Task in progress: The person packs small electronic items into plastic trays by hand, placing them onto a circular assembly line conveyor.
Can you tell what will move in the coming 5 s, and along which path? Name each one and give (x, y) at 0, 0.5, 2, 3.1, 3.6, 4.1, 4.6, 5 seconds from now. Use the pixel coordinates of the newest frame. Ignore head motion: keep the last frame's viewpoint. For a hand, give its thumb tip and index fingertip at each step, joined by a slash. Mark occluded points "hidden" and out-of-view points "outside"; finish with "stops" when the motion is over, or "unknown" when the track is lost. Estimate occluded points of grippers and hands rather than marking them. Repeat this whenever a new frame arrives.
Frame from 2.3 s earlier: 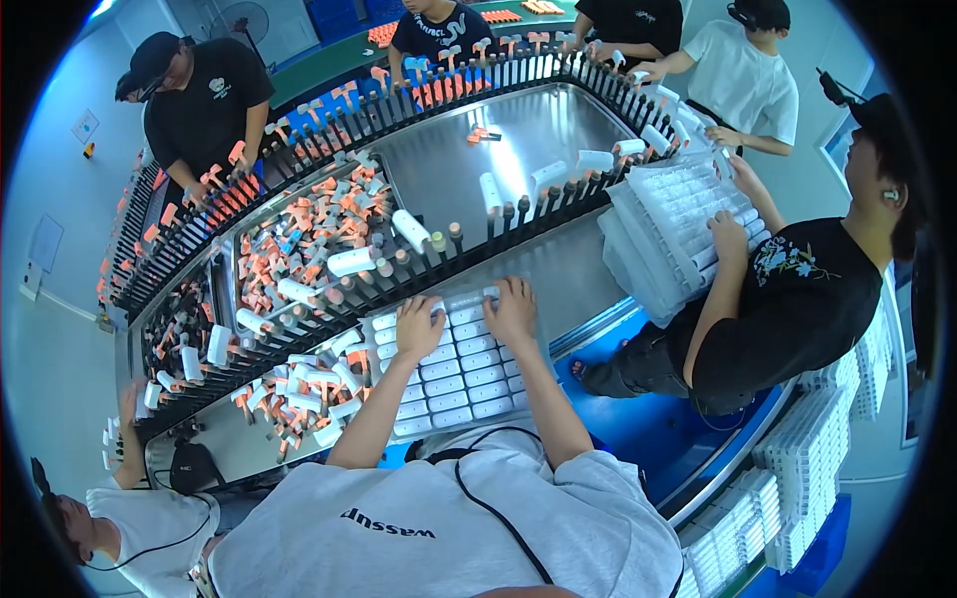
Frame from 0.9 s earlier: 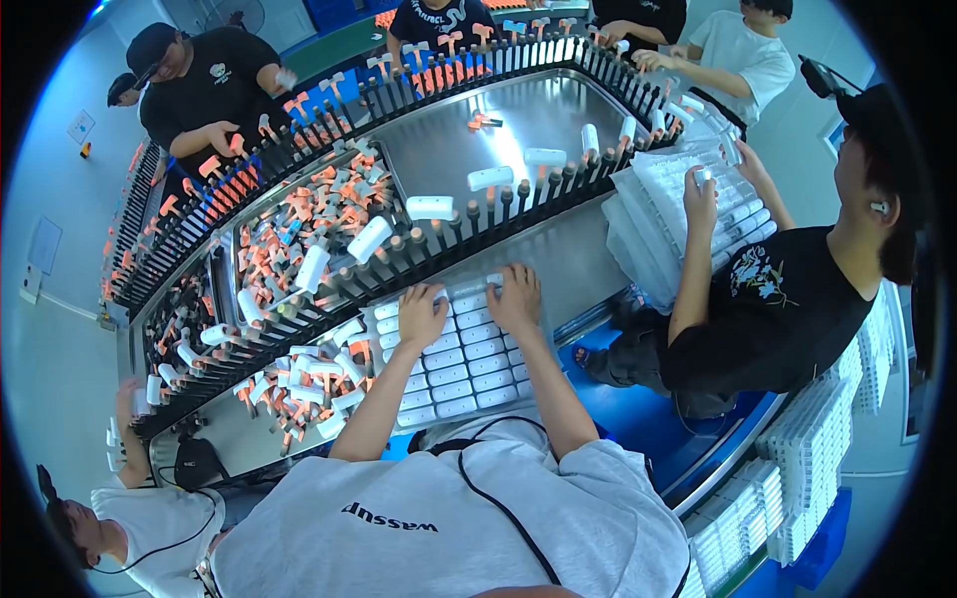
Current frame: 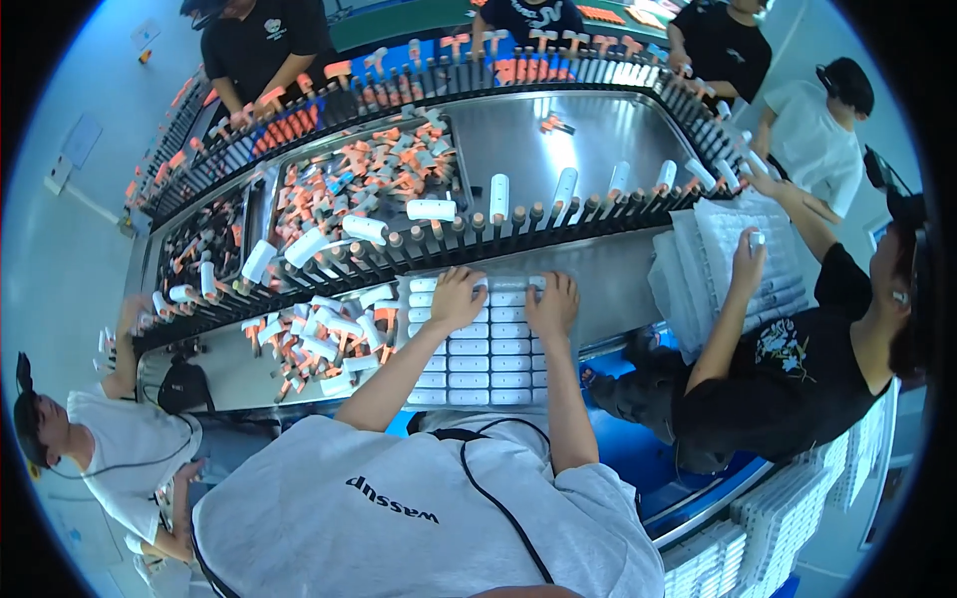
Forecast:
right hand: (532, 288)/(543, 275) (535, 287)/(546, 275) (532, 288)/(544, 274) (534, 288)/(544, 274) (534, 288)/(544, 275) (535, 289)/(548, 274) (530, 279)/(542, 278) (585, 387)/(602, 382)

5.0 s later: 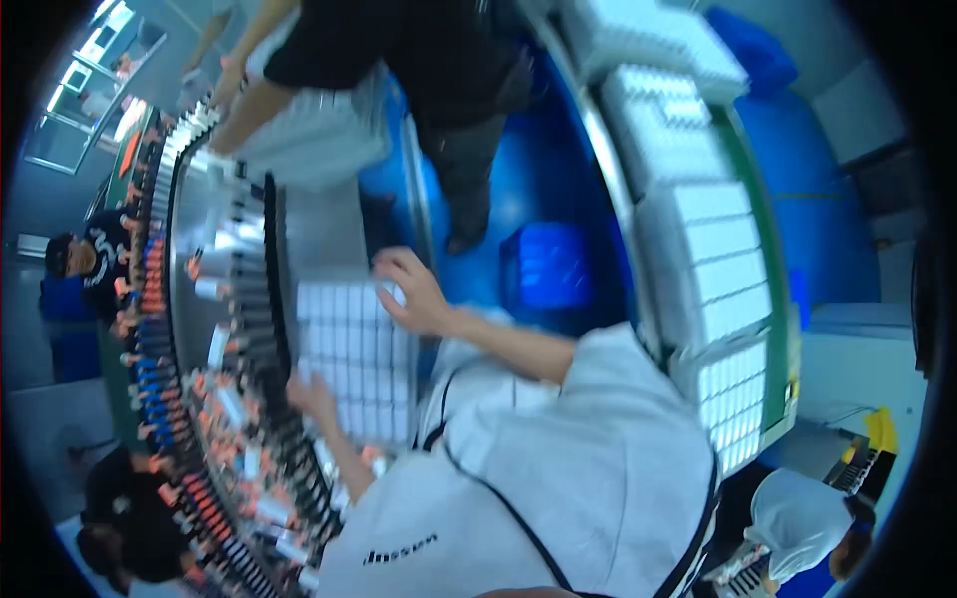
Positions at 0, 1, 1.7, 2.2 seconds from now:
blue plastic stool: (546, 268) (494, 253) (512, 263) hidden
left hand: (319, 364)/(299, 359) (534, 386)/(515, 380) (566, 405)/(555, 406) (538, 387)/(529, 389)
right hand: (393, 288)/(389, 271) (360, 167)/(363, 185) (255, 152)/(254, 171) (353, 163)/(357, 180)

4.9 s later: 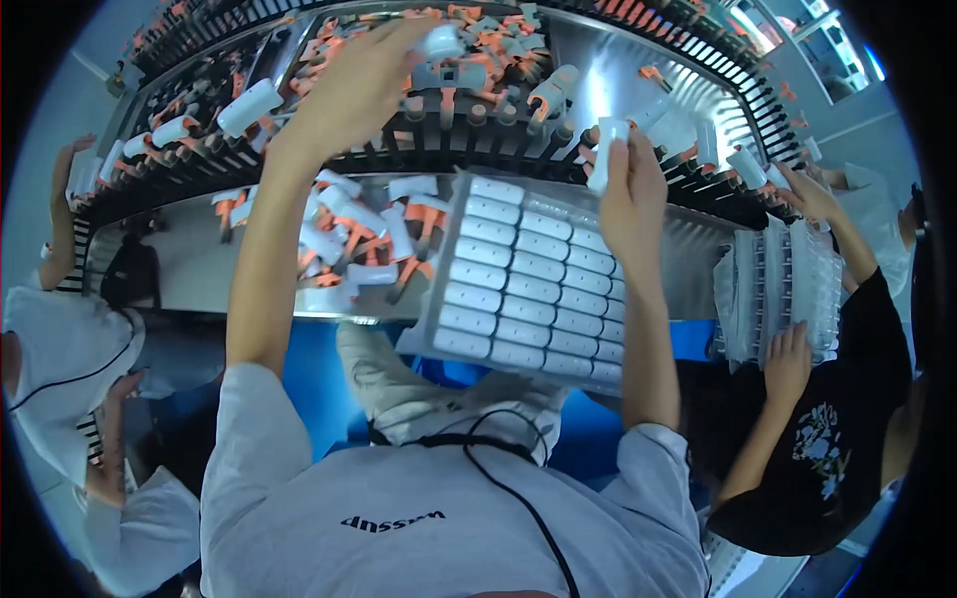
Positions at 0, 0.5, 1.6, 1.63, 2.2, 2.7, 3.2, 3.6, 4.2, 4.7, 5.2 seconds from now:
white plastic shell: (437, 42) (363, 83) hidden hidden hidden hidden hidden hidden hidden hidden hidden
white plastic shell: (607, 154) (434, 60) hidden hidden hidden hidden hidden hidden hidden hidden hidden
white plastic shell: (546, 226) (546, 226) (588, 247) (589, 248) (618, 134) (542, 87) hidden hidden hidden hidden hidden
white plastic shell: (591, 241) (591, 241) (614, 258) (614, 259) (647, 286) (630, 282) (671, 200) (658, 115) (528, 84) (441, 76) (321, 81)
white plastic shell: (496, 190) (496, 190) (496, 190) (496, 190) (496, 190) (496, 190) (496, 190) (490, 196) (495, 219) hidden hidden
left hand: (408, 61)/(435, 23) (354, 99)/(357, 69) (588, 253)/(579, 243) (589, 251)/(582, 241) (627, 133)/(608, 119) (550, 113)/(531, 71) (473, 228)/(481, 206) (488, 208)/(494, 192) (490, 210)/(493, 191) (517, 184)/(515, 165) (465, 206)/(469, 190)
right hand: (615, 138)/(604, 133) (427, 92)/(450, 74) (625, 257)/(621, 247) (625, 259)/(621, 249) (651, 286)/(640, 275) (635, 279)/(621, 271) (688, 197)/(679, 186) (656, 105)/(654, 114) (513, 88)/(545, 94) (416, 73)/(441, 76) (290, 118)/(343, 49)

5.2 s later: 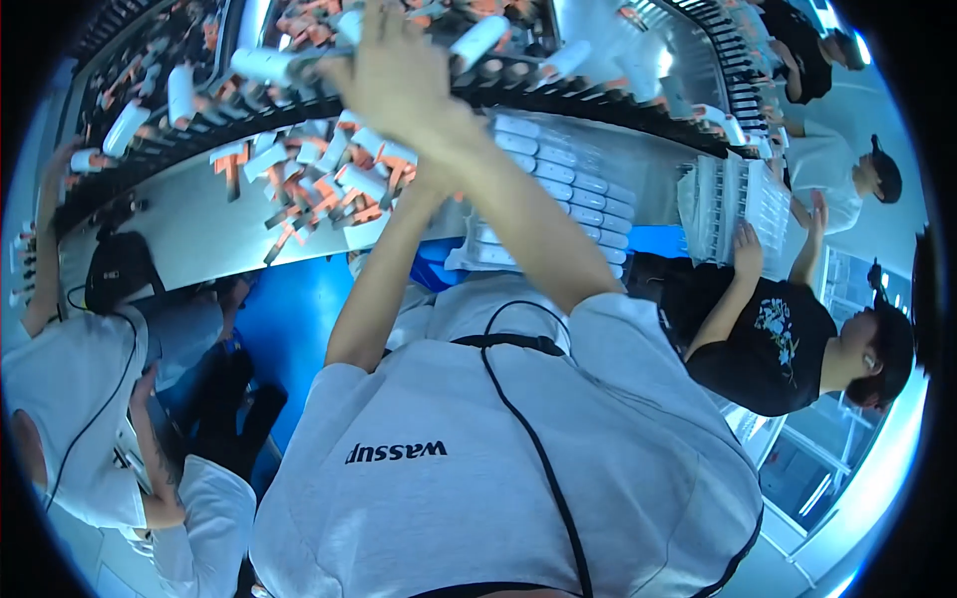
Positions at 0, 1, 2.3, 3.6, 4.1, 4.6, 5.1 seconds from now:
white plastic shell: hidden (538, 74) (254, 55) hidden hidden hidden hidden
white plastic shell: hidden (567, 145) (706, 113) hidden hidden hidden hidden
white plastic shell: (540, 146) (540, 146) (540, 146) (547, 141) (487, 61) (385, 27) hidden
white plastic shell: (549, 172) (549, 172) (549, 172) (549, 172) (544, 168) (598, 179) (658, 68)
left hand: (485, 138)/(486, 123) (535, 85)/(510, 60) (264, 56)/(239, 69) (524, 141)/(517, 128) (444, 46)/(425, 47) (375, 39)/(339, 32) (344, 146)/(311, 129)
right hand: (326, 67)/outside (554, 156)/(562, 144) (703, 121)/(708, 103) (534, 176)/(536, 161) (532, 175)/(535, 159) (586, 174)/(576, 168) (644, 73)/(643, 49)

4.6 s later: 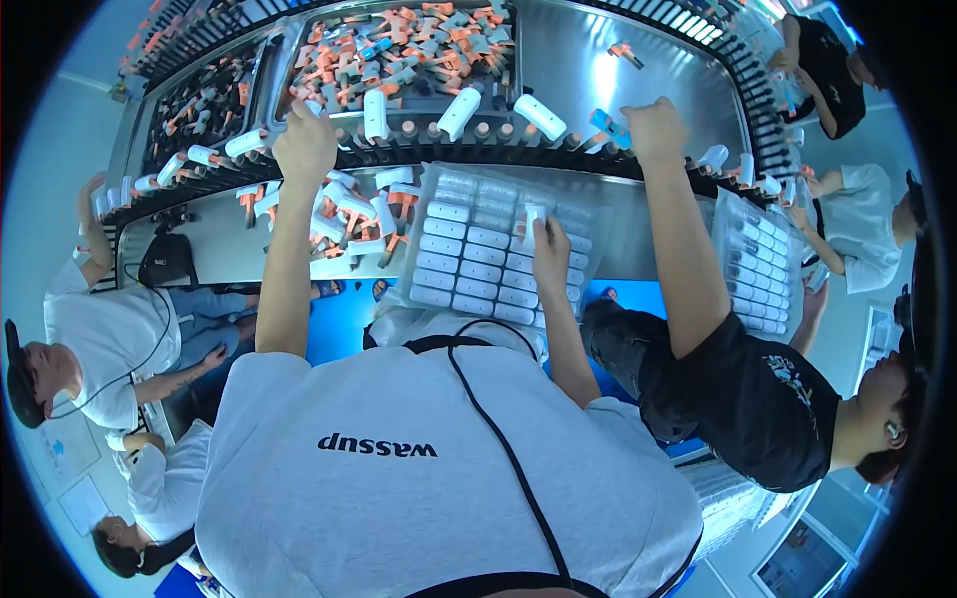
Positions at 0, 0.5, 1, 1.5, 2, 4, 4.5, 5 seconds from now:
white plastic shell: (534, 226) (539, 92) (422, 124) hidden hidden hidden hidden hidden
left hand: (327, 114)/(300, 111) (305, 199)/(282, 186) (384, 269)/(377, 249) (438, 247)/(435, 220) (449, 215)/(452, 204) unknown
right hand: (535, 222)/(530, 216) (551, 103)/(547, 77) (423, 148)/(425, 115) (365, 184)/(364, 137) (529, 258)/(534, 245) (666, 555)/(693, 549) (679, 564)/(686, 568) (562, 314)/(567, 306)

